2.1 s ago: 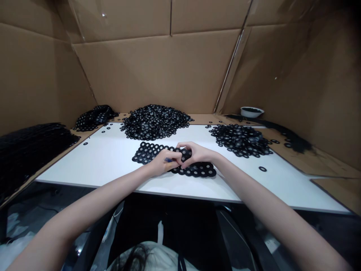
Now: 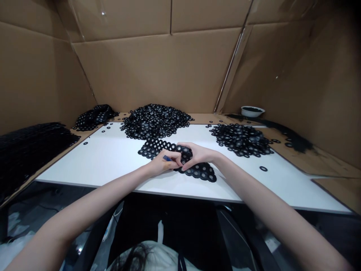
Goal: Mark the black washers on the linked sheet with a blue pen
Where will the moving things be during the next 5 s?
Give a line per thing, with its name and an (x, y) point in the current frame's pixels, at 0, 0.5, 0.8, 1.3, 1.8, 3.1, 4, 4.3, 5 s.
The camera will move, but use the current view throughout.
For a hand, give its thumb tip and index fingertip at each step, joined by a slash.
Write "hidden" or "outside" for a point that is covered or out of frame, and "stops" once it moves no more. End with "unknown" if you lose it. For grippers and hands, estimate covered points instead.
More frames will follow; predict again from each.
blue pen: (168, 159) (167, 155) (163, 151) (158, 147) (161, 148) (170, 155) (166, 152) (167, 153) (169, 157)
left hand: (178, 166)/(179, 170) (179, 165)/(178, 165) (177, 160)/(176, 160) (173, 152)/(171, 151) (176, 151)/(174, 152) (180, 156)/(177, 160) (179, 155)/(176, 156) (179, 157)/(176, 159) (179, 159)/(178, 163)
right hand: (183, 171)/(173, 146) (185, 171)/(174, 148) (193, 172)/(176, 153) (196, 164)/(185, 152) (183, 156)/(182, 155) (183, 157)/(184, 157) (182, 163)/(185, 159) (182, 163)/(185, 159) (183, 163)/(181, 160)

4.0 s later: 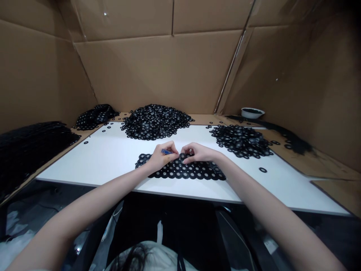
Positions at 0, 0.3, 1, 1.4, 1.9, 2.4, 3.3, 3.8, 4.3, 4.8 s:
blue pen: (166, 152) (168, 153) (169, 157) (172, 159) (173, 160) (171, 156) (168, 155) (164, 156) (165, 157) (166, 159)
left hand: (180, 155)/(176, 157) (179, 157)/(176, 159) (179, 159)/(178, 163) (180, 161)/(179, 166) (178, 162)/(180, 166) (180, 158)/(179, 162) (179, 157)/(177, 160) (177, 159)/(174, 162) (176, 160)/(174, 164) (176, 162)/(175, 166)

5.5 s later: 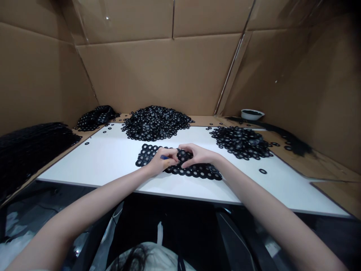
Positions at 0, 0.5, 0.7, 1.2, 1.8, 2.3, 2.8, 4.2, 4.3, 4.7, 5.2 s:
right hand: (182, 168)/(183, 158) (182, 168)/(183, 158) (182, 168)/(183, 158) (182, 168)/(183, 158) (182, 168)/(184, 158) (183, 173)/(179, 158) (184, 173)/(175, 154) stops

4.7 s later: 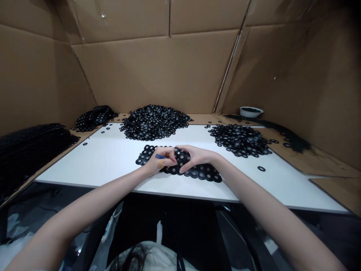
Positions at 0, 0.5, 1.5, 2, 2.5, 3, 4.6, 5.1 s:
left hand: (175, 162)/(172, 163) (175, 165)/(173, 167) (176, 166)/(173, 168) (175, 166)/(172, 166) (175, 166)/(173, 168) (175, 167)/(173, 168) (176, 169)/(175, 171) (176, 169)/(176, 171)

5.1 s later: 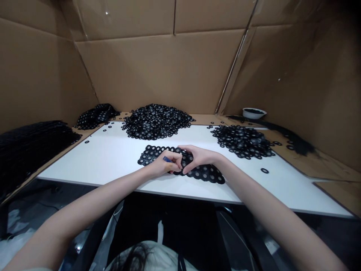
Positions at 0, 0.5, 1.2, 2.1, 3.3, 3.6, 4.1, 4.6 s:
blue pen: (168, 160) (167, 158) (156, 146) (166, 151) (171, 155) (168, 152) (164, 151) (165, 153)
left hand: (179, 169)/(178, 171) (179, 169)/(178, 169) (174, 152)/(169, 151) (178, 153)/(176, 154) (178, 156)/(177, 160) stops

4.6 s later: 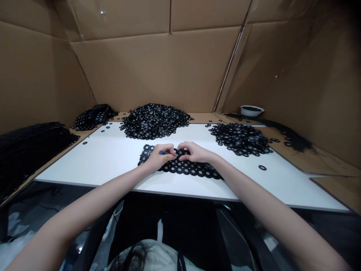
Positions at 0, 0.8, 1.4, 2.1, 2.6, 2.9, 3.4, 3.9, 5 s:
left hand: (175, 156)/(175, 158) (177, 157)/(176, 159) (177, 157)/(175, 158) (176, 160)/(173, 160) stops
right hand: (179, 159)/(179, 156) (179, 163)/(180, 157) (178, 167)/(179, 156) (180, 167)/(182, 156) (180, 168)/(182, 156) (180, 168)/(182, 157) (180, 169)/(181, 157) (181, 174)/(177, 156) (181, 173)/(172, 152)

